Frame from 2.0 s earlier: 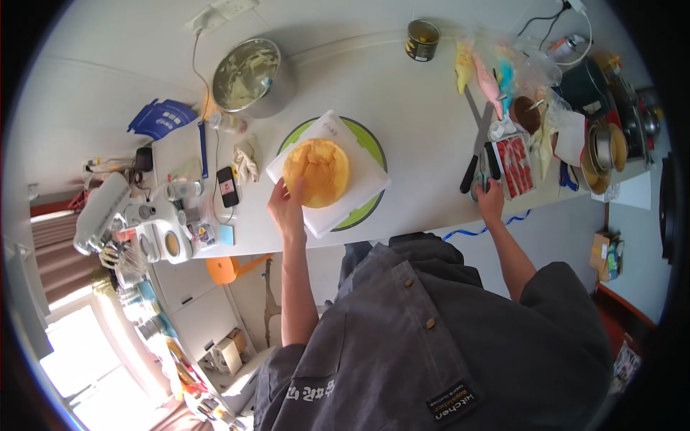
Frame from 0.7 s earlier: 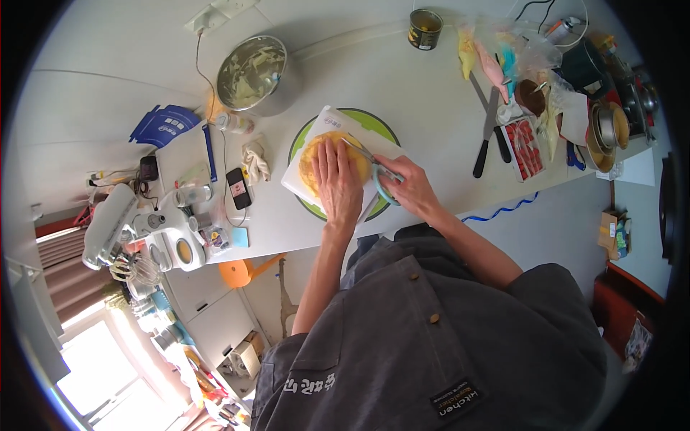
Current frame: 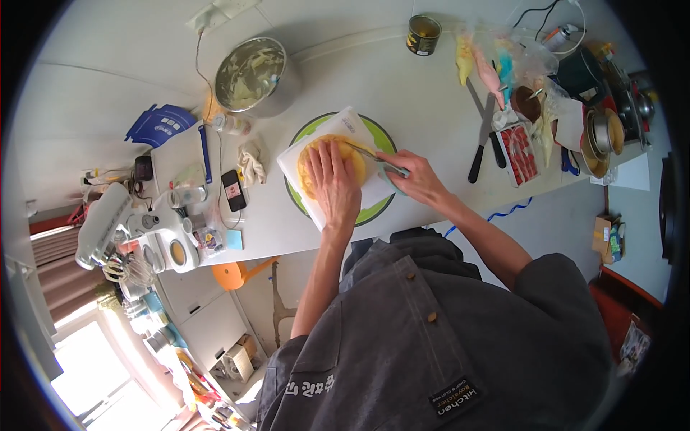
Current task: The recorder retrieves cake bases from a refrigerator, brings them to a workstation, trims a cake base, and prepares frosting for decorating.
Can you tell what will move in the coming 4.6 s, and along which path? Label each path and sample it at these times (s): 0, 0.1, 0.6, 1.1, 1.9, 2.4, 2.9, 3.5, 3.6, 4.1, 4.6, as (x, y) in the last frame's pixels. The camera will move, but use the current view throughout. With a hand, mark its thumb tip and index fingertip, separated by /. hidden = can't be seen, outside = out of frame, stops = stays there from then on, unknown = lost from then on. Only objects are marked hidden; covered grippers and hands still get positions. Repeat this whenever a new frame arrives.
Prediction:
light blue scissors: (382, 164) (372, 161) (380, 157) (386, 159) (376, 156) (374, 154) (375, 152) (382, 156) (383, 156) (383, 152) (377, 151)
strip of cake trimming: hidden hidden (368, 147) (382, 155) (376, 151) (376, 149) (378, 148) (384, 153) stops
right hand: (388, 172)/(376, 152) (382, 167)/(370, 148) (384, 165)/(372, 145) (388, 170)/(375, 150) (385, 164)/(372, 146) (382, 161)/(371, 147) (381, 157)/(370, 141) (388, 166)/(378, 153) (391, 167)/(381, 154) (391, 158)/(377, 144) (386, 157)/(373, 145)

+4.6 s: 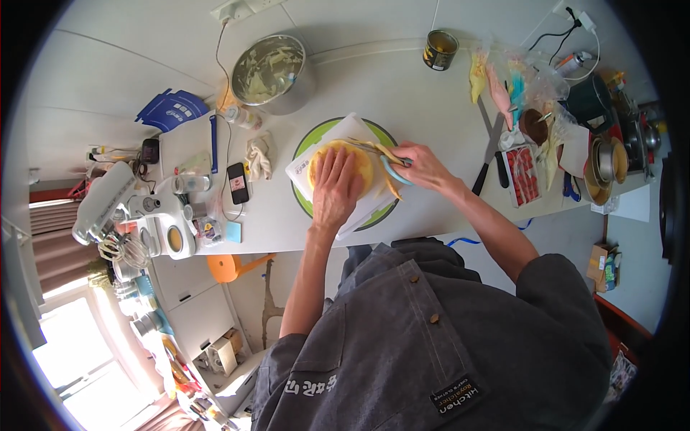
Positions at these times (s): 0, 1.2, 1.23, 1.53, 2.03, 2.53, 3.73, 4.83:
light blue scissors: (385, 157) (439, 202) (442, 202) (468, 182) (483, 136) stops
strip of cake trimming: (390, 159) (401, 177) (388, 186) (388, 186) (388, 186) (392, 178) (377, 203) (387, 178)
left hand: (356, 176)/(349, 154) (340, 169)/(341, 158) (340, 170)/(341, 160) (329, 193)/(325, 189) (349, 218)/(346, 213) (343, 212)/(341, 207) (321, 214)/(320, 199) (331, 225)/(327, 217)
right hand: (392, 165)/(381, 152) (437, 200)/(430, 181) (439, 203)/(436, 179) (462, 178)/(461, 165) (419, 176)/(416, 161) (400, 185)/(397, 179) (393, 174)/(393, 167) (400, 187)/(402, 180)

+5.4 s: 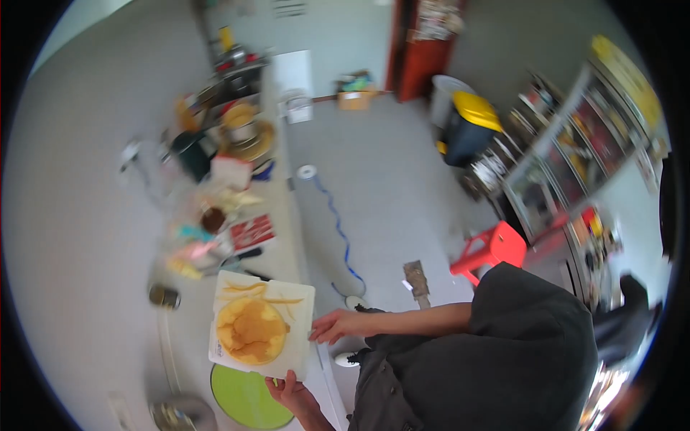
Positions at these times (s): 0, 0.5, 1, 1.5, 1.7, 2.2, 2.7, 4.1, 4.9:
round sponge cake: (251, 331) (406, 178) (468, 142) (470, 114) (466, 102) (478, 77) (473, 72) (473, 92) (480, 87)
white cutting board: (262, 324) (399, 191) (461, 155) (466, 126) (463, 114) (470, 93) (465, 86) (466, 101) (477, 94)
strip of cake trimming: (284, 301) (429, 180) (486, 154) (487, 125) (482, 114) (482, 91) (477, 83) hidden hidden
left hand: (294, 372)/(270, 363) (407, 233)/(392, 220) (455, 181)/(448, 179) (427, 100)/(425, 98) (444, 80)/(446, 78) (479, 80)/(482, 81) (474, 75)/(475, 76) (479, 98)/(475, 105) (475, 66)/(475, 68)
right hand: (320, 337)/(308, 327) (412, 222)/(406, 213) (467, 173)/(463, 171) (471, 137)/(469, 139) (467, 122)/(466, 124) (473, 97)/(471, 101) (470, 87)/(467, 90) (478, 105)/(473, 107) (480, 98)/(479, 98)

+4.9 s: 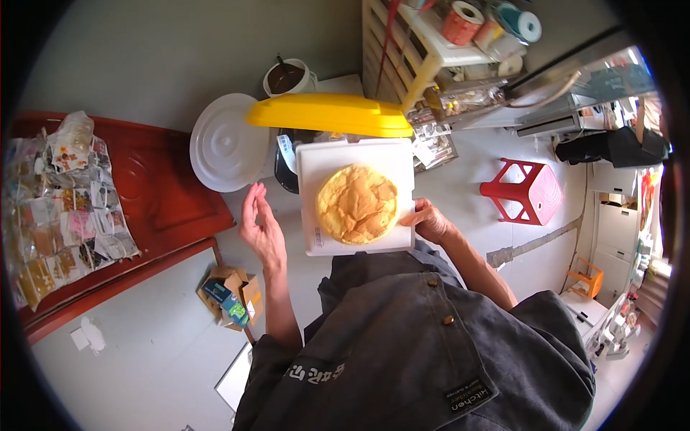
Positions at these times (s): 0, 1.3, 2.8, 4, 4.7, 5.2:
round sponge cake: (358, 205) (543, 266) (600, 289) (570, 369) (551, 382) (555, 376)
white cutting board: (356, 197) (540, 253) (593, 291) (572, 363) (552, 379) (553, 377)
left hand: (262, 197)/(256, 184) (464, 234)/(464, 217) (606, 306)/(607, 309) (572, 271)/(569, 269) (576, 298)/(573, 296) (572, 340)/(569, 338)
right hand: (404, 222)/(393, 215) (551, 319)/(553, 303) (582, 313)/(581, 306) (565, 373)/(563, 369) (547, 384)/(544, 381) (536, 393)/(535, 391)

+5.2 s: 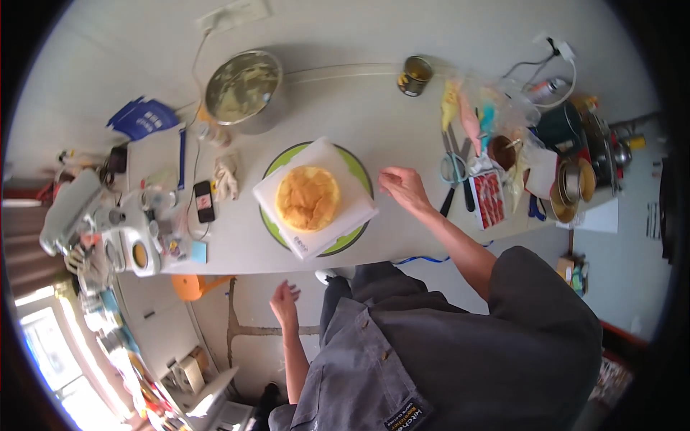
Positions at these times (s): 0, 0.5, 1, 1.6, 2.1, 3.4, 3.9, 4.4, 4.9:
steel mixing bowl of frosting: (246, 92) (246, 92) (246, 92) (246, 92) (264, 84) (437, 159) (438, 166) (443, 182) (448, 183)
blue-handled spatula: (264, 98) (264, 98) (264, 98) (264, 98) (284, 95) (440, 134) (470, 176) (477, 210) (483, 169)
left hand: (285, 285)/(288, 280) (273, 207)/(263, 205) (294, 228)/(289, 226) (270, 275)/(274, 271) (299, 348)/(301, 346) (402, 169)/(393, 146) (410, 186)/(396, 159) (421, 203)/(402, 178) (418, 197)/(404, 172)
right hand: (383, 177)/(379, 175) (372, 195)/(376, 180) (360, 171)/(362, 155) (344, 106)/(346, 111) (298, 76)/(301, 83) (469, 146)/(470, 141) (498, 174)/(493, 172) (511, 204)/(511, 204) (511, 166)/(509, 161)

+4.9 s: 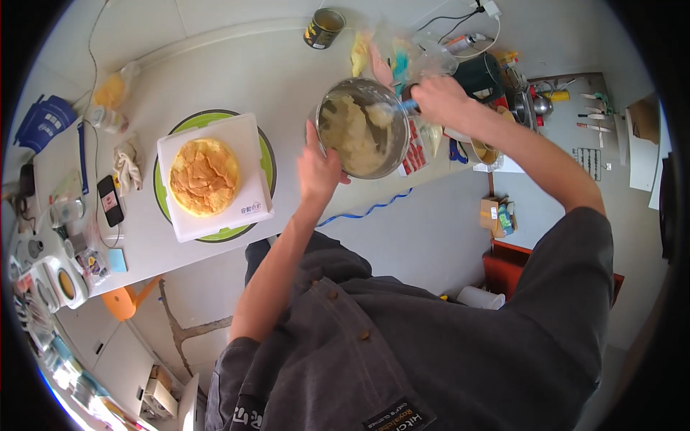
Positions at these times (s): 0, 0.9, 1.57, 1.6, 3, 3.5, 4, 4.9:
blue-handled spatula: (401, 108) (434, 178) (422, 175) (422, 162) (402, 162) (423, 187) (412, 168) (400, 135)
right hand: (427, 106)/(425, 102) (481, 206)/(466, 187) (456, 196)/(451, 184) (456, 192)/(450, 181) (433, 164)/(428, 160) (464, 223)/(450, 203) (439, 190)/(432, 194) (435, 160)/(432, 159)

